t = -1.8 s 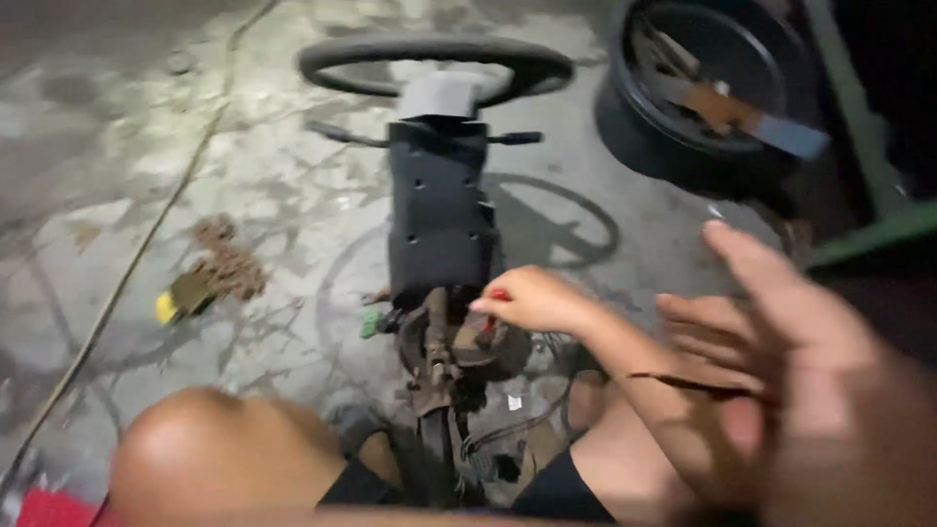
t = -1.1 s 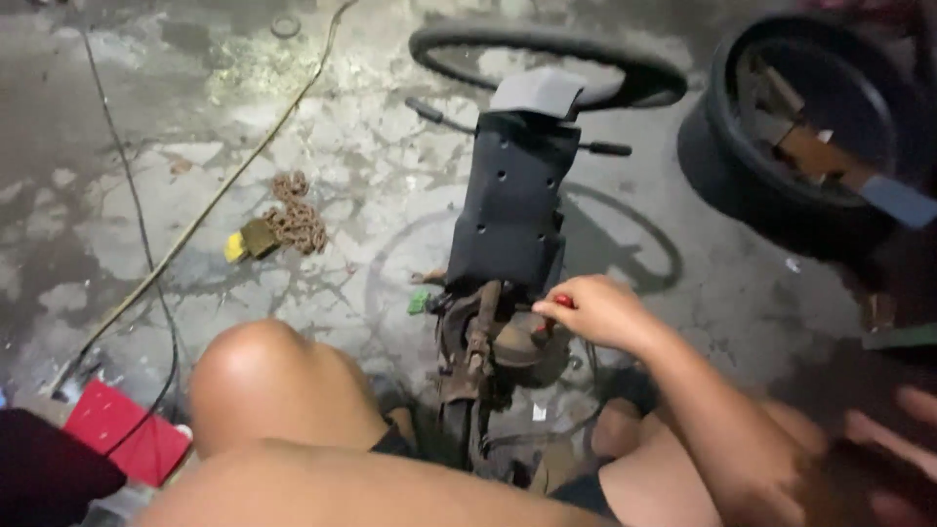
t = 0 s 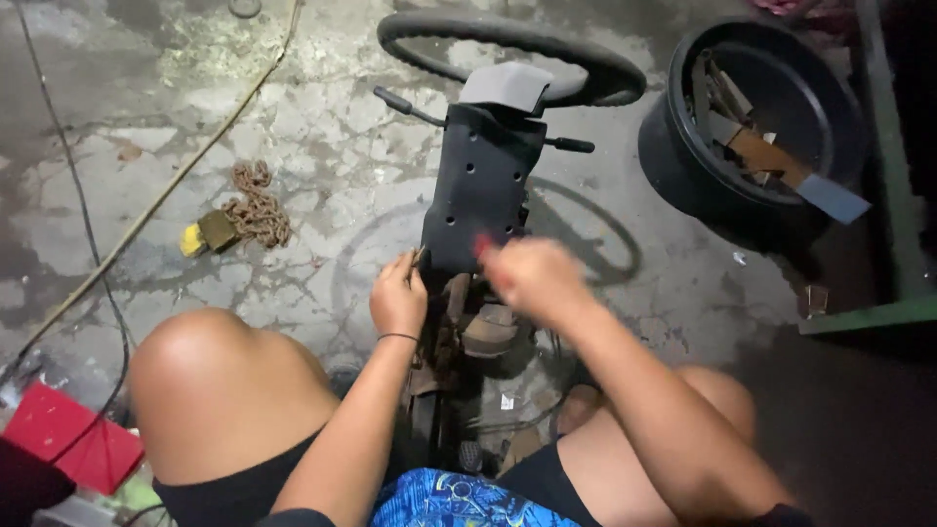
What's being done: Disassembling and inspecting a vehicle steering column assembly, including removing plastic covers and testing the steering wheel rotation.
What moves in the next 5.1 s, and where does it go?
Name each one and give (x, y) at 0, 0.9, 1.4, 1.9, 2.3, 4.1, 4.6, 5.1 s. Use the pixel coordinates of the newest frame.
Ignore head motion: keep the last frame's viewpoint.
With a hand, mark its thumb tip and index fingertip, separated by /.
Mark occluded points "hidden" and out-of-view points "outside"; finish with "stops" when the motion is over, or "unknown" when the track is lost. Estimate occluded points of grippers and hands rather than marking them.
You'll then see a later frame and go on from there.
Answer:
steering column assembly with wheel: (476, 212) (481, 212) (481, 203) (480, 213) (479, 211) (470, 197) (489, 247) (477, 221)
red-handled brush: (486, 252) (495, 275) (517, 221) (497, 294) (493, 280) hidden (405, 383) (502, 305)
small piece of sandpaper: (420, 256) (428, 222) (420, 236) (424, 234) (423, 236) hidden hidden (419, 234)
left hand: (416, 276)/(413, 255) (445, 239)/(424, 220) (442, 250)/(418, 237) (453, 254)/(421, 233) (452, 260)/(421, 237) (442, 235)/(409, 209) (453, 251)/(419, 224) (443, 267)/(417, 237)
right hand: (490, 272)/(496, 271) (490, 283)/(488, 273) (520, 238)/(514, 221) (498, 301)/(495, 294) (492, 293)/(490, 282) unknown

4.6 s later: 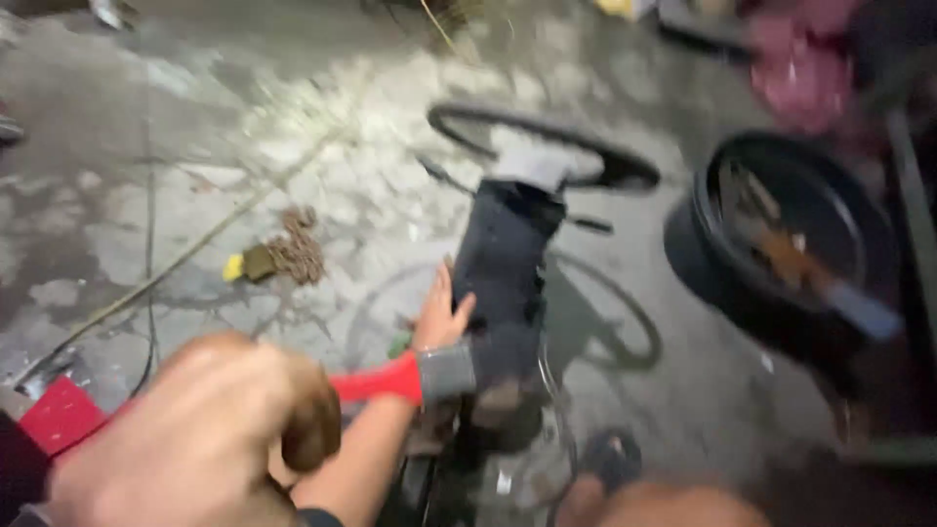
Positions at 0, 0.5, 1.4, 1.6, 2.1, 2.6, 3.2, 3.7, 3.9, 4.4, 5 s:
steering column assembly with wheel: (501, 285) (491, 257) (490, 258) (488, 264) (490, 260) (492, 251) (473, 226) (473, 226) (473, 226) (485, 239) (486, 232)
red-handled brush: (395, 381) (503, 336) (514, 296) (493, 335) (531, 293) (525, 285) (495, 300) (471, 338) (477, 399) stops
small piece of sandpaper: hidden (435, 266) (439, 266) (440, 264) (441, 278) (432, 279) (453, 278) (479, 277) (529, 251) (544, 114) (594, 107)
left hand: (466, 287)/(437, 258) (454, 301)/(434, 270) (448, 298)/(436, 269) (457, 292)/(437, 264) (460, 298)/(438, 268) (449, 298)/(429, 272) (456, 308)/(465, 286) (473, 285)/(477, 236) (524, 249)/(516, 235) (531, 124)/(545, 87) (489, 93)/(482, 93)
right hand: (469, 459)/(480, 459) (486, 352)/(484, 338) (508, 297)/(511, 295) (501, 329)/(501, 321) (515, 295)/(516, 287) (514, 281)/(514, 281) (482, 308)/(485, 305) (473, 338)/(479, 319) (503, 267)/(511, 234) (562, 136)/(576, 93) (553, 138)/(592, 95)

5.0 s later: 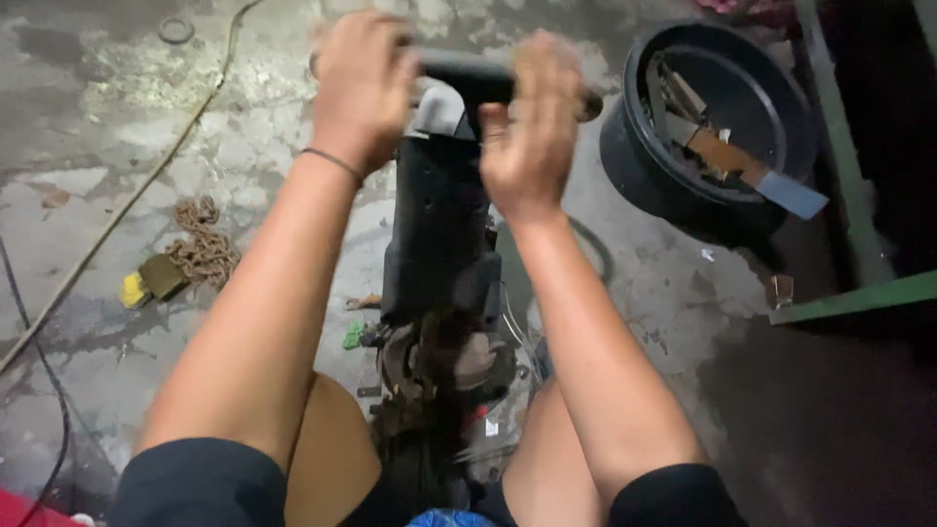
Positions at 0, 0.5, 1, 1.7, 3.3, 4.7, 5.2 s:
steering column assembly with wheel: (441, 242) (443, 239) (450, 229) (449, 261) (564, 272) (529, 327) (452, 388)
small piece of sandpaper: (539, 62) (568, 53) hidden hidden (706, 167) hidden (506, 395)
left hand: (411, 57)/(402, 57) (339, 24)/(354, 46) (461, 81)/(434, 54) (436, 314)/(376, 295) (447, 398)/(440, 367) (405, 217)/(402, 223) (427, 423)/(441, 359)
right hand: (497, 106)/(535, 46) (509, 93)/(546, 40) (522, 96)/(539, 46) (502, 82)/(522, 63) (688, 111)/(718, 118) unknown

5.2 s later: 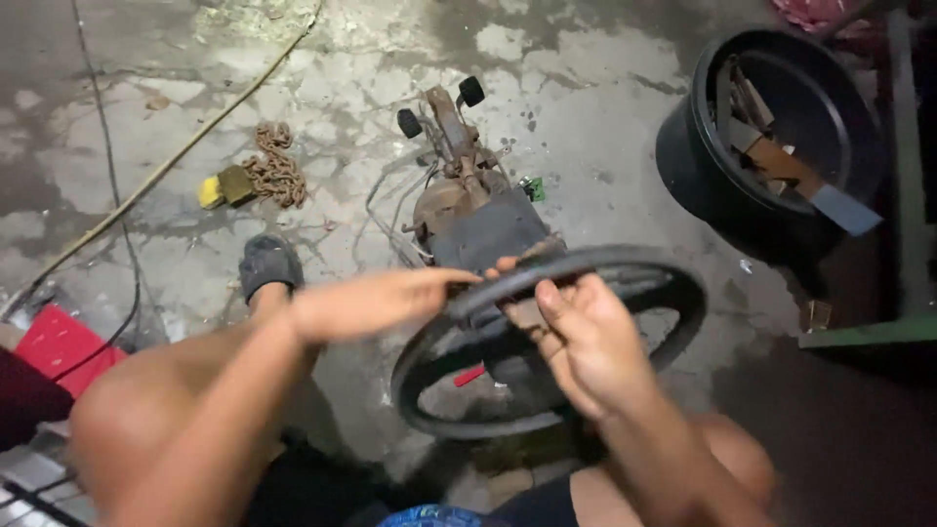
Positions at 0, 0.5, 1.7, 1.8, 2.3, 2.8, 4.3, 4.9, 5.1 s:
steering column assembly with wheel: (495, 242) (506, 254) (414, 280) (414, 286) (419, 290) (510, 296) (478, 292) (490, 280) (491, 281)
small piece of sandpaper: (530, 293) (717, 273) hidden hidden hidden hidden hidden hidden hidden
left hand: (461, 294)/(473, 268) (449, 349)/(437, 333) (419, 389)/(408, 362) (406, 406)/(390, 364) (329, 407)/(328, 399) (515, 270)/(518, 248) (389, 278)/(389, 254) (392, 258)/(382, 240) (425, 262)/(408, 234)
right hand: (542, 288)/(534, 253) (700, 258)/(703, 251) (501, 357)/(508, 356) (483, 390)/(503, 365) (481, 391)/(506, 364) (612, 383)/(594, 404) (547, 304)/(554, 294) (533, 309)/(577, 292) (567, 326)/(605, 304)

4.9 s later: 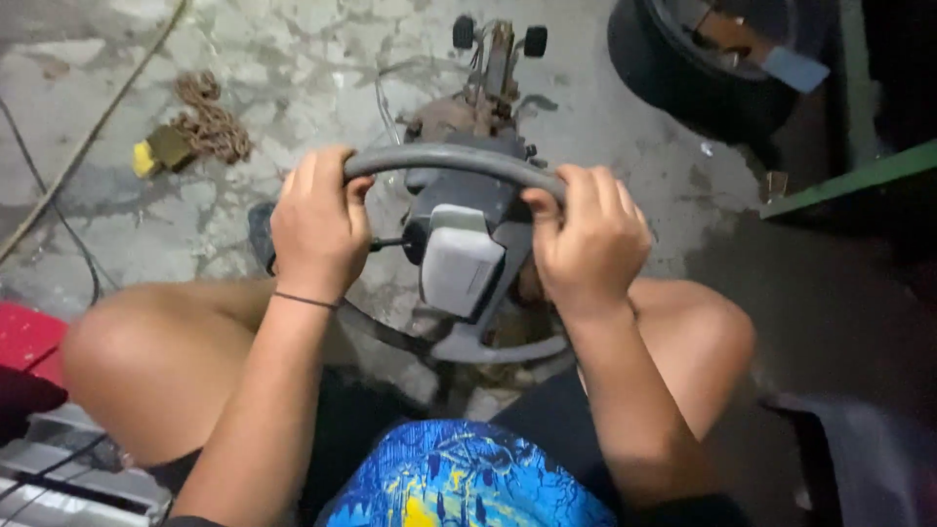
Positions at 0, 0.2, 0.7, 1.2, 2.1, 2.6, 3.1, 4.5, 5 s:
steering column assembly with wheel: (468, 179) (470, 179) (466, 177) (444, 150) (474, 167) (493, 174) (474, 181) (472, 179) (476, 185)
left hand: (366, 171)/(354, 158) (401, 170)/(379, 145) (374, 171)/(358, 156) (369, 198)/(359, 178) (392, 217)/(373, 211) (443, 185)/(430, 162) (406, 202)/(404, 174) (374, 258)/(365, 241) (418, 205)/(417, 174)
right hand: (514, 195)/(556, 177) (549, 208)/(584, 186) (519, 197)/(562, 175) (516, 195)/(564, 170) (527, 151)/(561, 114) (587, 186)/(613, 160) (634, 234)/(649, 203) (642, 223)/(640, 192) (583, 197)/(580, 175)

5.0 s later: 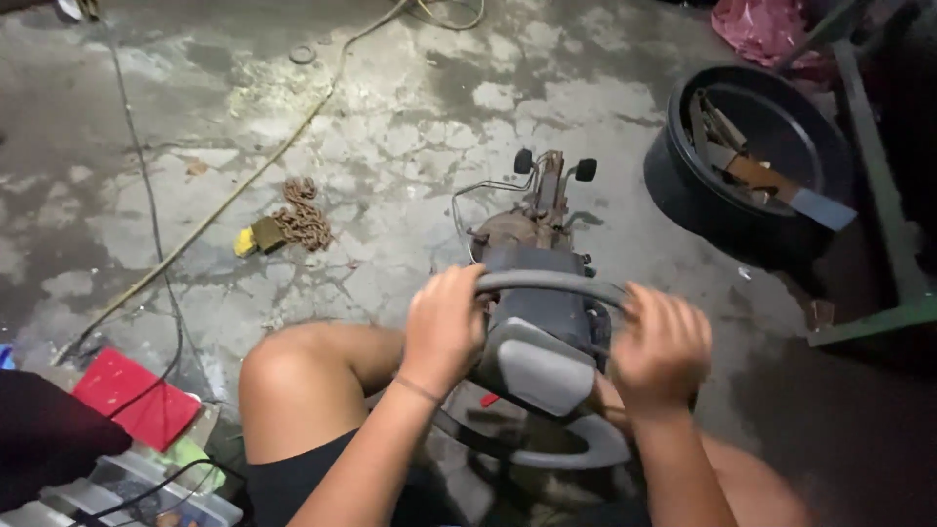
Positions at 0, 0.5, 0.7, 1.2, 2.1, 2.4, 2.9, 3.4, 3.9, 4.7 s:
small piece of sandpaper: hidden hidden hidden hidden (534, 249) hidden hidden hidden hidden (650, 283)
left hand: (480, 302)/(482, 275) (519, 293)/(511, 234) (538, 275)/(526, 242) (437, 329)/(410, 303) (529, 277)/(523, 240) (448, 304)/(445, 289) (503, 273)/(498, 258) (498, 286)/(484, 243) (450, 276)/(444, 271) (451, 272)/(447, 266)
right hand: (628, 309)/(626, 290) (554, 257)/(557, 247) (594, 276)/(587, 255) (621, 285)/(605, 255) (551, 257)/(544, 240) (665, 332)/(658, 304) (599, 292)/(579, 258) (616, 286)/(611, 262) (672, 331)/(679, 308) (652, 301)/(660, 273)

